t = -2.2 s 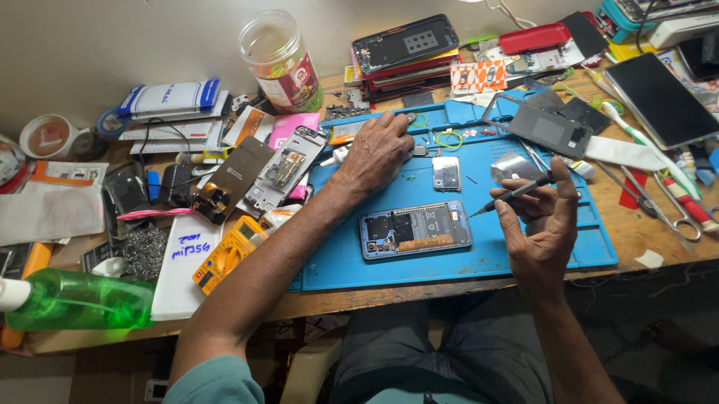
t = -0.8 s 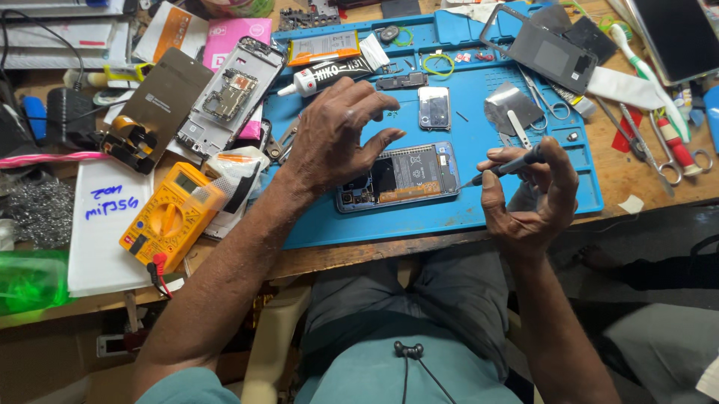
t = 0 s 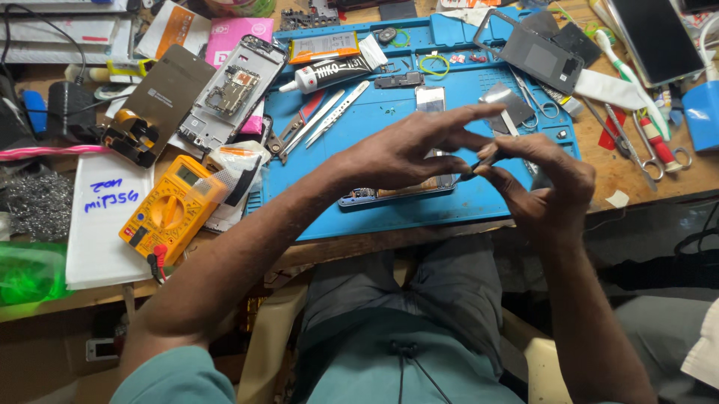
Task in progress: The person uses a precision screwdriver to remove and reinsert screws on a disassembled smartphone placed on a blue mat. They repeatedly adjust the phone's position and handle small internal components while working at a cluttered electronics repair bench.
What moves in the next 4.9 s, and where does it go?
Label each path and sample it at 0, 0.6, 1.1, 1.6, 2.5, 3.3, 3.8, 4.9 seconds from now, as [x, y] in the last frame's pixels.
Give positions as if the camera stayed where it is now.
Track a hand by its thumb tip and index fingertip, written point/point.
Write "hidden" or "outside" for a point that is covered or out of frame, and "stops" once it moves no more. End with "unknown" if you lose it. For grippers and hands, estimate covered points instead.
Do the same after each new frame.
dark precision screwdriver: [485, 162] [485, 159] [489, 160] [483, 158] [482, 164] [505, 157] [495, 164] [481, 172]
left hand: [462, 171]/[502, 98] [479, 187]/[508, 117] [484, 186]/[507, 117] [485, 187]/[509, 109] [479, 198]/[497, 133] [449, 186]/[446, 179] stops
right hand: [477, 170]/[499, 135] [479, 175]/[500, 143] [475, 169]/[495, 139] [475, 172]/[499, 130] [474, 175]/[503, 138] [489, 173]/[545, 127] [479, 181]/[525, 133] [474, 190]/[503, 148]

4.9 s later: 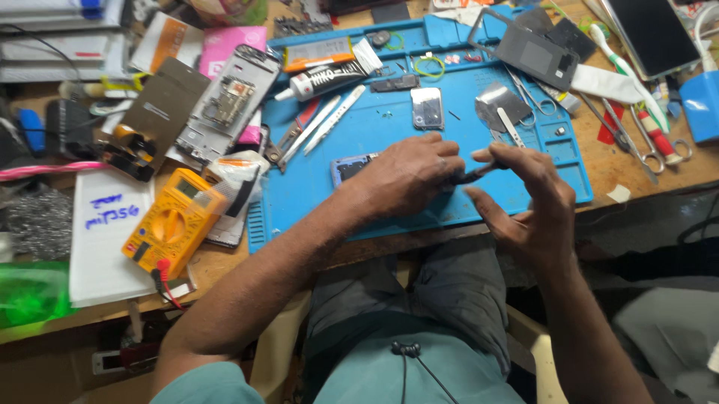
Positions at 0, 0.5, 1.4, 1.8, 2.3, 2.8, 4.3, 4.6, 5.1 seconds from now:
dark precision screwdriver: [481, 172] [554, 164] [527, 160] [520, 151] [479, 150] [476, 150] [474, 135] [475, 137] [477, 143]
left hand: [448, 185]/[450, 179] [445, 184]/[450, 174] [369, 103]/[373, 100] [391, 115]/[387, 108] [423, 182]/[416, 140] [425, 183]/[418, 143] [471, 168]/[490, 96] [462, 170]/[479, 101] [467, 169]/[484, 112]
right hand: [474, 190]/[502, 148] [545, 171]/[607, 141] [518, 166]/[565, 139] [507, 157]/[552, 124] [473, 155]/[496, 119] [471, 156]/[492, 120] [473, 140]/[480, 107] [462, 147]/[477, 111] [462, 154]/[477, 121]

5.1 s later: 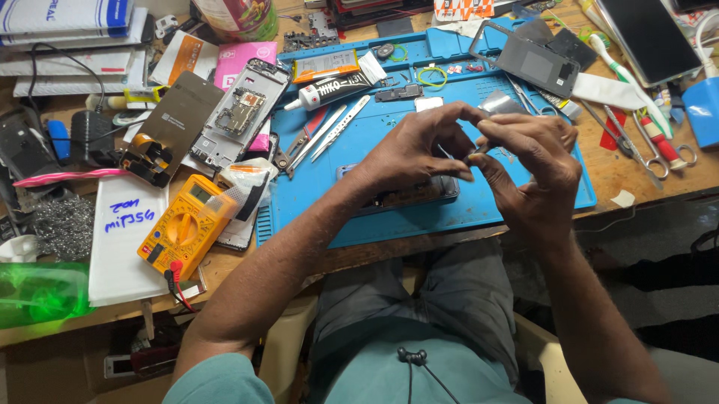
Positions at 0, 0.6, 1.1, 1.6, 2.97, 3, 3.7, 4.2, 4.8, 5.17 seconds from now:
dark precision screwdriver: [479, 149] [478, 149] [481, 153] [504, 144] [486, 142] [486, 141] [476, 133] stops
left hand: [471, 175]/[487, 120] [474, 177]/[485, 126] [440, 168]/[446, 153] [443, 173]/[444, 169] [433, 178]/[425, 152] [434, 177]/[425, 152] [465, 150]/[481, 102] [475, 165]/[474, 104] [469, 166]/[476, 107] [475, 158]/[484, 99]
right hand: [465, 160]/[478, 128] [468, 163]/[480, 125] [470, 167]/[502, 108] [488, 160]/[561, 102] [460, 158]/[497, 111] [460, 157]/[496, 111] [461, 154]/[479, 104] [470, 137]/[478, 95] [466, 147]/[479, 99] [466, 147]/[479, 106]

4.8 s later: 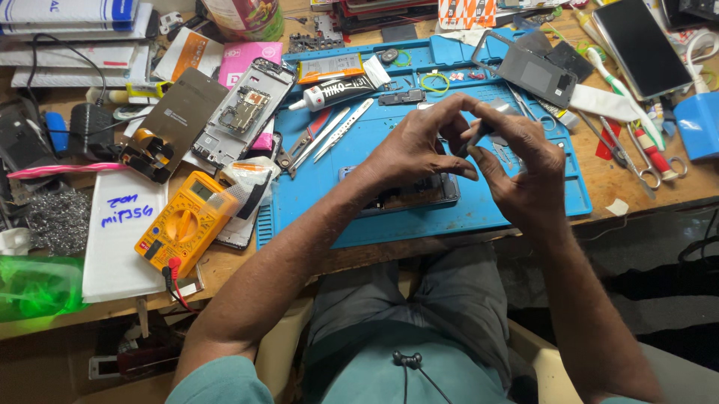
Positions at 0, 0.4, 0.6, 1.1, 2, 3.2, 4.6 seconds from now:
dark precision screwdriver: [474, 136] [476, 139] [477, 140] [497, 132] [481, 128] [480, 119] [490, 120]
left hand: [468, 172]/[476, 114] [474, 164]/[484, 107] [469, 164]/[472, 118] [440, 144]/[440, 140] [430, 176]/[426, 154] [469, 150]/[476, 93] [440, 130]/[442, 126]
right hand: [466, 152]/[481, 106] [466, 153]/[481, 112] [465, 153]/[486, 106] [484, 146]/[532, 92] [460, 142]/[491, 95] [461, 126]/[476, 81] [483, 128]/[522, 79]

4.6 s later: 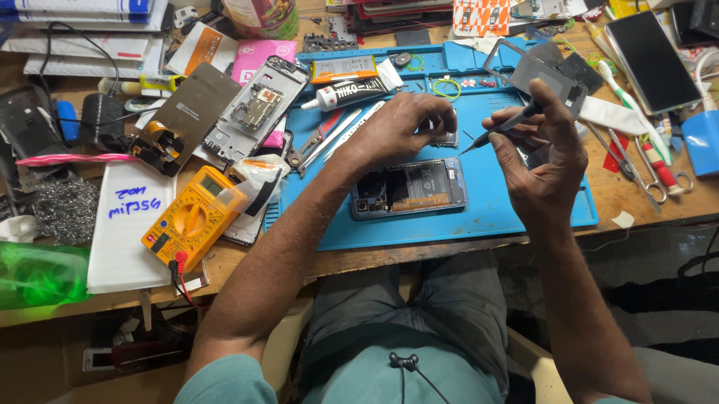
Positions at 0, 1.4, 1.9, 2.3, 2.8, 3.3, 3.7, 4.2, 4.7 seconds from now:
dark precision screwdriver: [500, 128] [468, 138] [480, 129] [476, 131] [475, 132] [475, 131] [473, 135] [497, 132] [494, 136]
left hand: [449, 135]/[451, 132] [440, 165]/[447, 142] [475, 159]/[493, 83] [474, 160]/[482, 82] [471, 155]/[489, 93] [468, 162]/[470, 101] [468, 160]/[475, 104] [437, 166]/[438, 152] [436, 184]/[434, 158]
right hand: [493, 135]/[535, 89] [459, 153]/[474, 104] [470, 139]/[486, 105] [470, 141]/[484, 108] [461, 148]/[478, 106] [457, 155]/[480, 99] [454, 155]/[480, 100] [481, 144]/[529, 94] [476, 150]/[519, 102]

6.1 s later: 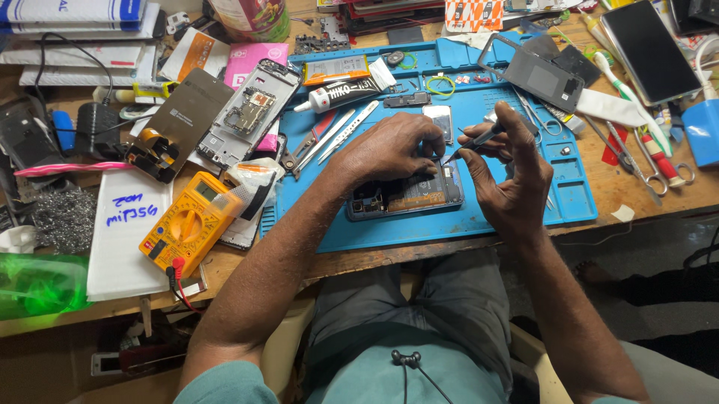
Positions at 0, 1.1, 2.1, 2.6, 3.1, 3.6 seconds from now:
dark precision screwdriver: [476, 140] [520, 135] [494, 169] [503, 181] [507, 186] [505, 180]
blue smartphone with exposed battery: [404, 189] [404, 188] [392, 156] [371, 172] [368, 176] [374, 145]
left hand: [434, 174]/[435, 157] [441, 164]/[436, 162] [379, 157]/[375, 147] [369, 155]/[375, 156] [368, 157]/[370, 166] [357, 127]/[375, 128]
right hand: [461, 154]/[500, 103] [506, 144]/[579, 101] [492, 186]/[494, 150] [477, 182]/[482, 148] [479, 187]/[484, 152] [422, 187]/[420, 175]

